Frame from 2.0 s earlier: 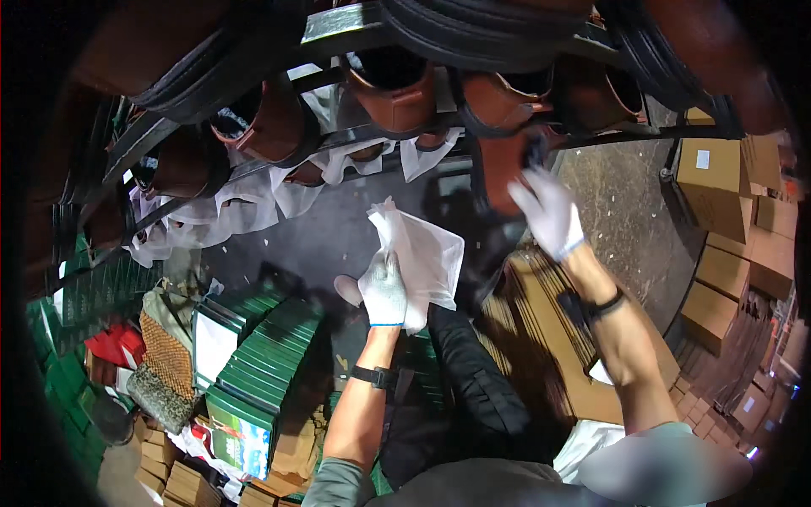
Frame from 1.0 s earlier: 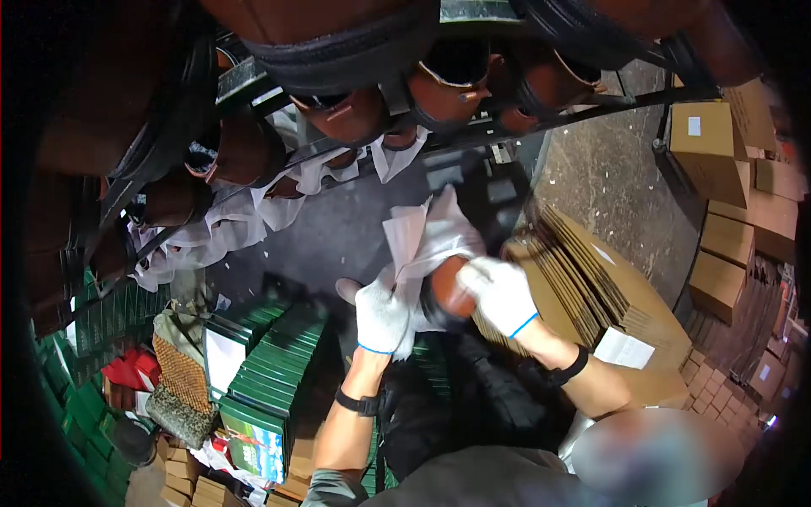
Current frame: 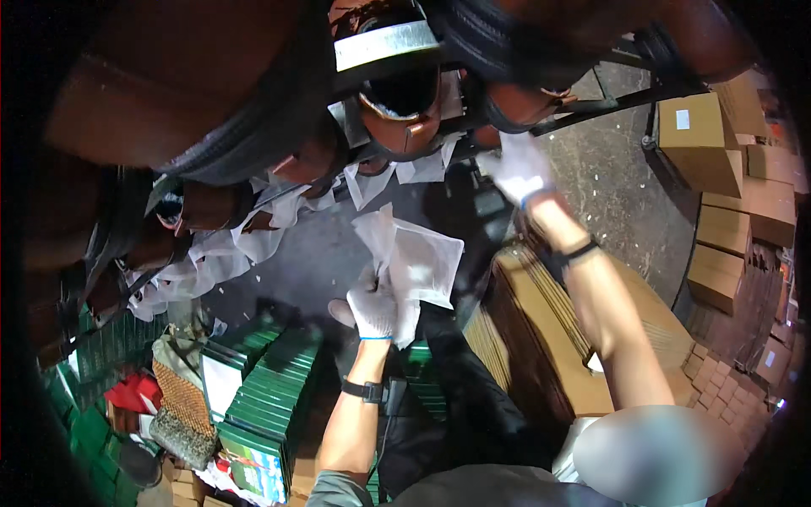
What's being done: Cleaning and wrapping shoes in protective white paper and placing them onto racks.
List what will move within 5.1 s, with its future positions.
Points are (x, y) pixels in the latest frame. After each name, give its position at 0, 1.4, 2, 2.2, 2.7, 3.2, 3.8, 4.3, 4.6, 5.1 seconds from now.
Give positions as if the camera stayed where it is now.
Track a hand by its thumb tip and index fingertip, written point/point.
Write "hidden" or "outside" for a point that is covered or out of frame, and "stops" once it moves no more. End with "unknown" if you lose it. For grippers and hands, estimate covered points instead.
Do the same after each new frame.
brown leather shoe: (487, 137) (482, 248) hidden hidden hidden hidden hidden hidden hidden hidden
brown leather shoe: (522, 104) (522, 104) (522, 104) (520, 108) (509, 424) (481, 404) (510, 279) (541, 116) stops
brown leather shoe: (400, 112) (400, 112) (400, 112) (400, 112) (400, 112) (400, 112) (400, 112) (400, 112) (402, 132) (400, 503)
thin bunch of white wrapping bags: (408, 266) (405, 271) (410, 276) (413, 276) (369, 268) (398, 269) (375, 331) (377, 305) (358, 325) (316, 301)
white wrapping bag: hidden (480, 218) (524, 150) (524, 150) (524, 150) (524, 150) hidden hidden hidden hidden
white wrapping bag: hidden hidden hidden hidden hidden (445, 270) (514, 230) (543, 116) stops
left hand: (383, 269)/(385, 270) (416, 285)/(419, 282) (382, 273)/(384, 282) (374, 276)/(372, 289) (375, 297)/(376, 294) (413, 323)/(409, 303) (373, 345)/(379, 328) (322, 320)/(331, 309) (304, 338)/(310, 332) (317, 335)/(311, 319)
right hand: (486, 158)/(496, 139) (496, 255)/(496, 249) (510, 251)/(519, 232) (522, 136)/(533, 113) (566, 423)/(573, 414) (489, 429)/(501, 420) (543, 324)/(541, 308) (435, 296)/(442, 284) (405, 166)/(424, 145) (508, 436)/(498, 440)

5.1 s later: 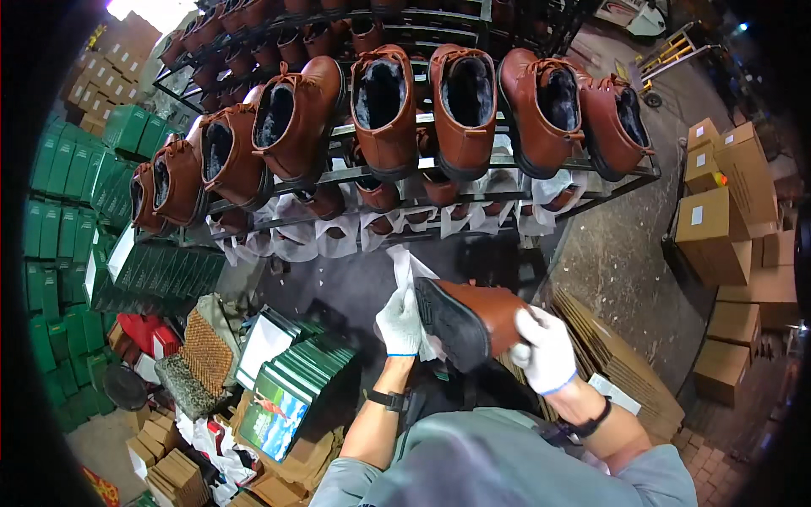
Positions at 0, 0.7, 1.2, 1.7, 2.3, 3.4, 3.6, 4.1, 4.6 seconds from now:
brown leather shoe: (471, 322) (477, 340) (468, 317) (493, 216) hidden hidden hidden hidden hidden
thin bunch of white wrapping bags: (408, 279) (444, 291) (427, 315) (434, 276) (417, 286) (352, 331) (343, 346) (354, 341) (378, 317)
white wrapping bag: hidden (459, 295) (465, 270) (495, 200) hidden hidden hidden hidden hidden
left hand: (408, 294)/(405, 286) (437, 302)/(436, 294) (424, 317)/(426, 310) (388, 299)/(396, 296) (399, 344)/(404, 342) (362, 336)/(365, 327) (357, 358)/(362, 349) (341, 343)/(352, 335) (359, 315)/(362, 306)
right hand: (520, 317)/(515, 325) (465, 357)/(473, 357) (475, 320)/(477, 317) (490, 229)/(503, 206) (437, 307)/(451, 289) (389, 368)/(388, 367) (378, 383)/(361, 375) (395, 390)/(362, 373) (405, 313)/(411, 309)

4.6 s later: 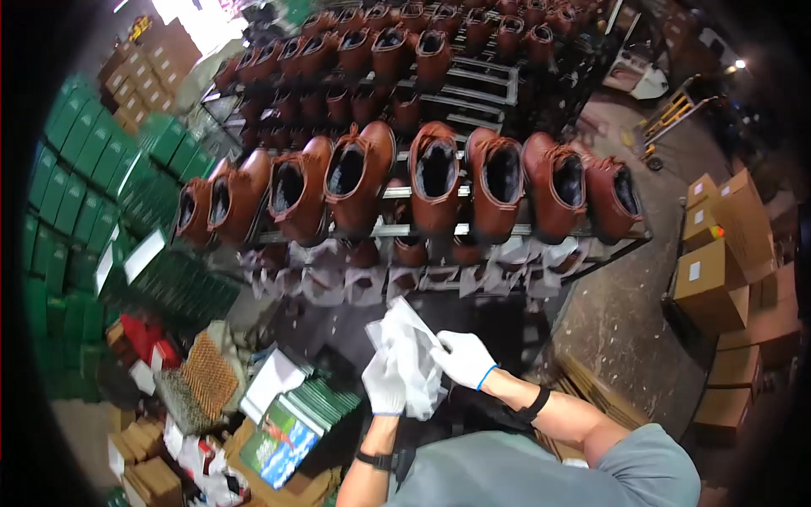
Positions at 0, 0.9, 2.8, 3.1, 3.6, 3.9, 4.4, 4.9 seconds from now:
brown leather shoe: (468, 251) (447, 366) (463, 266) stops
brown leather shoe: (409, 250) (409, 250) (409, 250) (408, 261) (415, 370) (417, 380) (414, 344) (386, 252)
thin bunch of white wrapping bags: (408, 352) (394, 350) (401, 356) (387, 357) (375, 346) (389, 351) (394, 378) (371, 350)
white wrapping bag: hidden hidden hidden hidden (400, 346) (406, 341) (408, 316) (386, 252)
left hand: (390, 351)/(391, 344) (395, 357)/(393, 349) (370, 355)/(373, 350) (368, 353)/(369, 351) (383, 358)/(387, 359) (393, 348)/(395, 351) (387, 363)/(390, 357) (353, 350)/(363, 349)
right hand: (432, 351)/(436, 349) (488, 362)/(487, 357) (447, 324)/(449, 316) (416, 269)/(421, 263) (429, 381)/(438, 381) (435, 396)/(442, 392) (428, 347)/(429, 338) (377, 365)/(393, 359)

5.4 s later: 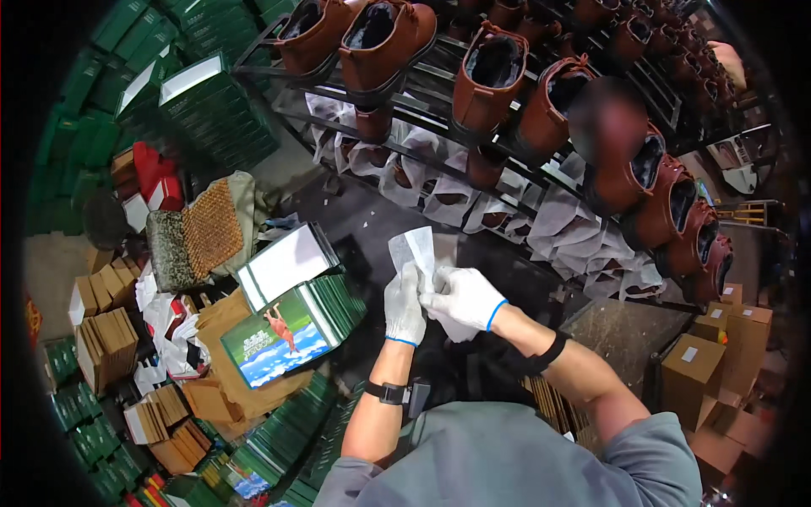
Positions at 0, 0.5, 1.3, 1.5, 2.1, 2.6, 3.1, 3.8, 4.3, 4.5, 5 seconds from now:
brown leather shoe: (485, 166) (472, 166) (479, 332) (482, 341) (480, 258) (535, 210) hidden hidden hidden hidden hidden
thin bunch of white wrapping bags: (424, 269) (436, 277) (434, 273) (452, 281) (479, 228) (535, 210) hidden hidden hidden hidden hidden
left hand: (405, 265)/(422, 271) (399, 268)/(399, 259) (435, 290)/(438, 281) (450, 293)/(454, 276) (432, 277)/(441, 259) (478, 292)/(478, 285) (595, 469)/(597, 468) outside/(601, 504) outside outside outside
right hand: (428, 296)/(441, 290) (468, 185)/(481, 174) (487, 357)/(497, 349) (487, 357)/(494, 355) (490, 268)/(491, 260) (508, 267)/(523, 253) outside outside outside outside outside

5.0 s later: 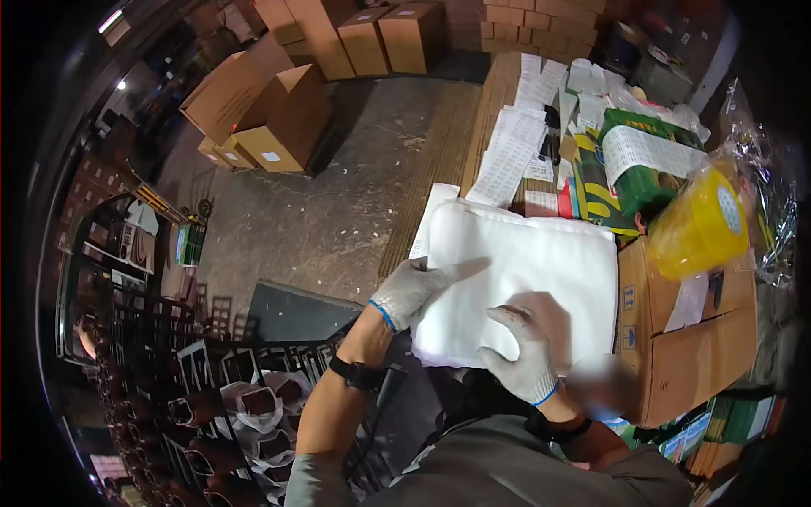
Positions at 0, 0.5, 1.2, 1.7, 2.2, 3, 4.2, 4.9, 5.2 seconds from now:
thick stack of white wrapping bags: (513, 281) (305, 412) outside outside outside outside outside outside outside
left hand: (456, 263)/(460, 269) (301, 433)/(310, 405) outside outside outside outside outside outside outside
right hand: (482, 353)/(494, 314) (452, 454)/(436, 441) outside outside outside outside outside outside outside

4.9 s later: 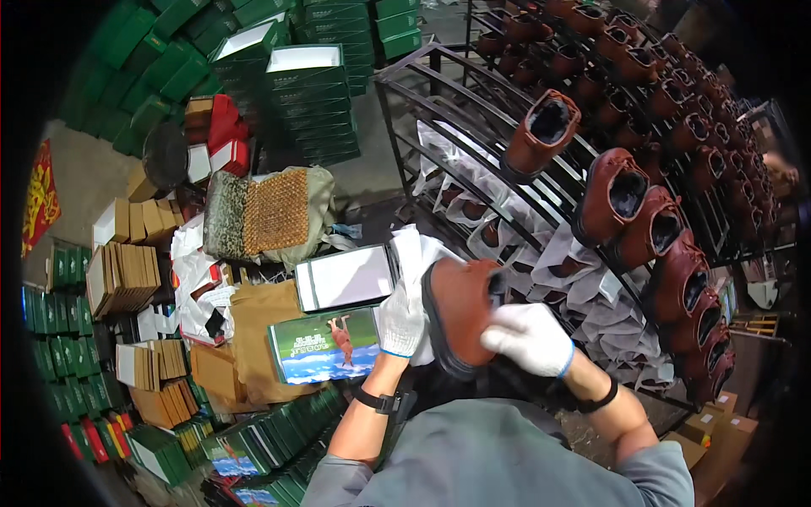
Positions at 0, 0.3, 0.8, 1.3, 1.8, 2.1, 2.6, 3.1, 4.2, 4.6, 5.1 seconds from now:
brown leather shoe: (463, 312) (468, 318) (461, 312) (495, 94) (489, 103) stops
brown leather shoe: (542, 133) (542, 133) (542, 133) (542, 133) (540, 134) (563, 185) (519, 328) (534, 283) (563, 163) stops
brown leather shoe: (613, 194) (613, 194) (613, 194) (613, 194) (613, 194) (613, 194) (613, 194) (613, 194) (603, 344) (548, 333) (549, 350)
thick stack of white wrapping bags: (413, 269) (442, 259) (414, 269) (417, 265) (415, 285) (430, 281) (459, 271) (459, 278) (472, 285) (498, 289) (515, 296)
white wrapping bag: (433, 253) (474, 271) (459, 268) (490, 76) (496, 87) stops
white wrapping bag: hidden hidden hidden hidden (469, 282) (461, 289) (488, 290) (550, 245) (578, 143) stops
white wrapping bag: hidden hidden hidden hidden hidden hidden hidden hidden (491, 301) (536, 281) (553, 296)
left hand: (416, 289)/(410, 275) (444, 285)/(442, 274) (419, 295)/(413, 293) (395, 254)/(406, 260) (401, 275)/(406, 276) (426, 277)/(424, 271) (463, 284)/(459, 282) (459, 305)/(464, 283) (466, 282)/(467, 266) (498, 295)/(498, 283) (509, 309)/(511, 293)
right hand: (497, 338)/(501, 338) (480, 351)/(484, 343) (470, 302)/(470, 297) (471, 132)/(475, 124) (512, 210)/(523, 177) (575, 195)/(574, 194) (506, 361)/(512, 354) (529, 302)/(538, 284) (659, 348)/(638, 342) (527, 373)/(534, 364) (545, 353)/(546, 347)

